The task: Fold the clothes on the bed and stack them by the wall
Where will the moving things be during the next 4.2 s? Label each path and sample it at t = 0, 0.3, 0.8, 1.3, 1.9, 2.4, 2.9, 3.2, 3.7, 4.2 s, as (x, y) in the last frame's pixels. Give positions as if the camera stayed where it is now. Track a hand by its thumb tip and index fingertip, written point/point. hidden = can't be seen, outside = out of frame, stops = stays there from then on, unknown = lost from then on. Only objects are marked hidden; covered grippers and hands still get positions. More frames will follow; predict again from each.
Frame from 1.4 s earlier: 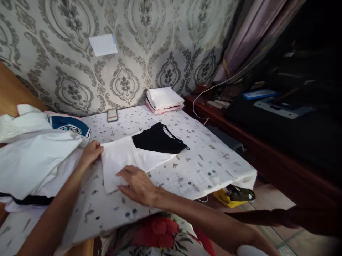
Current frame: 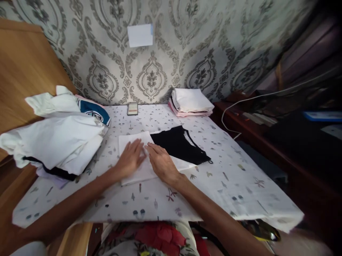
black and white T-shirt: (160, 152) (161, 151) (159, 153) (162, 152) (186, 150) (186, 150) (180, 146) (179, 150) (176, 152) (179, 148)
left hand: (145, 156)/(145, 145) (135, 154)/(135, 143) (119, 139)/(118, 135) (127, 132)/(123, 132) (187, 122)/(186, 122) (194, 147)/(194, 140) (196, 163)/(196, 152) (166, 127)/(165, 126) (161, 127)/(159, 130) (182, 174)/(183, 177)
right hand: (153, 155)/(145, 149) (147, 155)/(142, 148) (123, 191)/(126, 179) (140, 173)/(136, 173) (210, 154)/(214, 158) (211, 158)/(212, 154) (179, 127)/(175, 125) stops

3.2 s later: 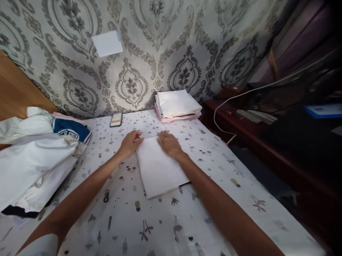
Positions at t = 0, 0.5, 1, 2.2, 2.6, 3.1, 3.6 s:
black and white T-shirt: (161, 165) (160, 166) (164, 170) (165, 171) (134, 181) (128, 182) (133, 180)
left hand: (144, 140)/(144, 139) (140, 140)/(140, 142) (155, 204)/(158, 206) (149, 171)/(143, 169) (118, 159)/(118, 158) (142, 169)/(137, 154) (114, 170)/(111, 160)
right hand: (158, 139)/(158, 134) (158, 140)/(157, 136) (159, 139)/(157, 135) (160, 143)/(159, 137) (166, 160)/(169, 161) (131, 155)/(131, 147) (147, 148)/(150, 144)

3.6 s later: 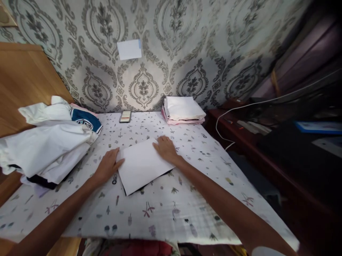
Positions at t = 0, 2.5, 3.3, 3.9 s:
black and white T-shirt: (144, 164) hidden (183, 106) (183, 106)
blue and white spider jersey: (86, 119) (86, 119) (115, 132) (122, 144)
left hand: (123, 158)/(120, 150) (114, 131)/(119, 127) unknown

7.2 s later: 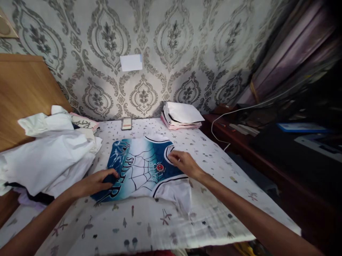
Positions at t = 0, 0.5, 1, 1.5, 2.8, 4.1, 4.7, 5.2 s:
blue and white spider jersey: (143, 171) (145, 175) (153, 165) (150, 162) (151, 165) (147, 172) (145, 174) (145, 175)
left hand: (114, 183)/(118, 177) (152, 132)/(147, 134) (156, 120)/(153, 119) (123, 134)/(120, 136) unknown
right hand: (167, 156)/(169, 163) (166, 144)/(168, 142) (180, 137)/(178, 130) (171, 152)/(169, 146) (196, 190)/(198, 187) (179, 215)/(177, 223) (162, 191)/(159, 192) (167, 173)/(164, 164)

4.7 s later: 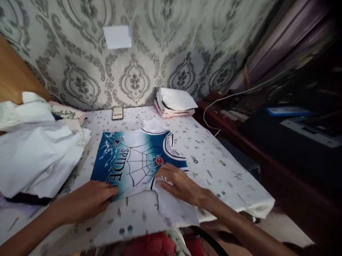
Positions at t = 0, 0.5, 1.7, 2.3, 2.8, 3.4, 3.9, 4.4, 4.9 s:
left hand: (111, 195)/(112, 200) (113, 154)/(112, 144) (118, 133)/(119, 132) (108, 153)/(110, 155) (111, 156)/(109, 159) (102, 143)/(105, 143) (105, 132)/(107, 134) (102, 134)/(105, 133) (101, 143)/(106, 142)
right hand: (157, 179)/(154, 180) (161, 160)/(159, 152) (158, 122)/(159, 121) (175, 157)/(170, 157) (177, 148)/(176, 150) (171, 134)/(175, 136) (164, 123)/(167, 125) (164, 129)/(167, 127) (166, 146)/(167, 144)

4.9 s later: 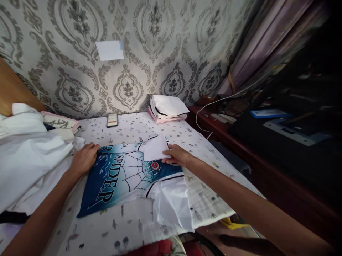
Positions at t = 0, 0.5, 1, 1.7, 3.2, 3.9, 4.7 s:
blue and white spider jersey: (135, 172) (135, 174) (134, 172) (137, 171) (136, 160) (132, 161) (134, 159)
left hand: (94, 152)/(99, 151) (121, 154)/(120, 145) (105, 159)/(101, 149) (92, 196)/(95, 197) (99, 165)/(97, 159) (106, 164)/(107, 153) (97, 152)/(93, 153)
right hand: (160, 153)/(161, 151) (149, 146)/(146, 139) (162, 148)/(160, 141) (185, 202)/(180, 204) (171, 151)/(165, 147) (152, 161)/(149, 152) (92, 183)/(89, 182)

